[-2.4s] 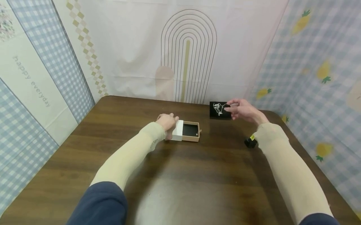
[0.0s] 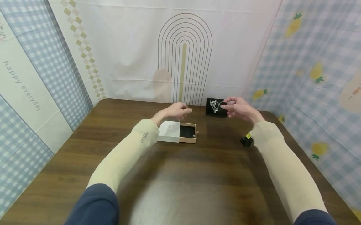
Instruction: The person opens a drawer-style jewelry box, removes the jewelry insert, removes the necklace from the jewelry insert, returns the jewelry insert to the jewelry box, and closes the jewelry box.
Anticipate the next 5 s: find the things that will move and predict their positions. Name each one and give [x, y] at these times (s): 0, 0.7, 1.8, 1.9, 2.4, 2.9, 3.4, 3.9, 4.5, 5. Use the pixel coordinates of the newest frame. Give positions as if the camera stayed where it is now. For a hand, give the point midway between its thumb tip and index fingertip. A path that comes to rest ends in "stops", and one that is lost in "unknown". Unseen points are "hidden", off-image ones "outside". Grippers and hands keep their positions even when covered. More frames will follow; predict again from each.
left hand: [191, 113] [198, 109] [207, 106] [208, 107] [212, 109] stops
right hand: [223, 105] [222, 104] [224, 103] [225, 103] [225, 104] [225, 104] [225, 103] [218, 101] [214, 105] [221, 102]

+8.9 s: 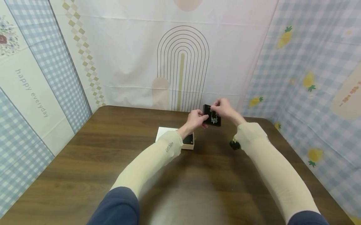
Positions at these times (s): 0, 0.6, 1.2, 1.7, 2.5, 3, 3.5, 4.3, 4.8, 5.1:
thin silver necklace: [214, 118] [215, 118] [215, 118] [214, 118] [219, 117] [222, 117] [223, 117] [225, 114] [228, 115] [230, 120]
right hand: [214, 108] [215, 106] [213, 107] [214, 110] [217, 106] [219, 104] [221, 103] [229, 102] [236, 100] [239, 99]

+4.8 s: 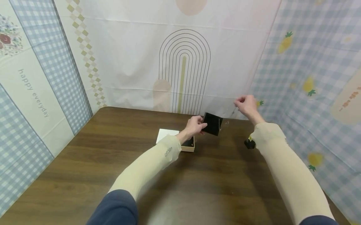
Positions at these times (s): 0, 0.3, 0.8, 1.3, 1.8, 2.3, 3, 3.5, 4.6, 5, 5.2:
thin silver necklace: [228, 117] [230, 122] [232, 121] [240, 117] [245, 123] [244, 126] [246, 126] [242, 126] [243, 129] [241, 130] [241, 132]
right hand: [236, 102] [240, 102] [244, 100] [246, 100] [250, 103] [252, 105] [252, 105] [252, 107] [251, 110] [250, 113] [250, 115]

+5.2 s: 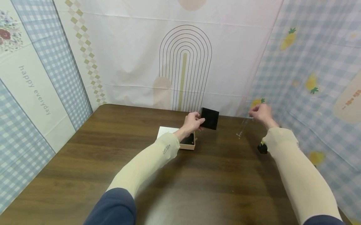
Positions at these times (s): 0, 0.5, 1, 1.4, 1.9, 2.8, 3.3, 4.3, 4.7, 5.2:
right hand: [251, 113] [250, 117] [249, 121] [247, 125] [245, 128] [245, 133] [245, 127] [227, 113] [222, 114] [219, 115]

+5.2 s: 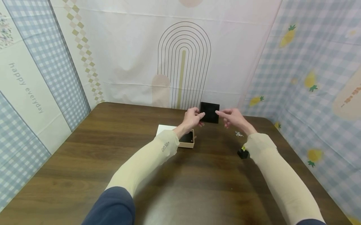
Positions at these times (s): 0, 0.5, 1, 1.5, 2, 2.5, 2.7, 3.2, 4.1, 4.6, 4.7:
left hand: [205, 114] [205, 114] [204, 114] [196, 114] [188, 119] [182, 125] [180, 128] [174, 132] [172, 135] stops

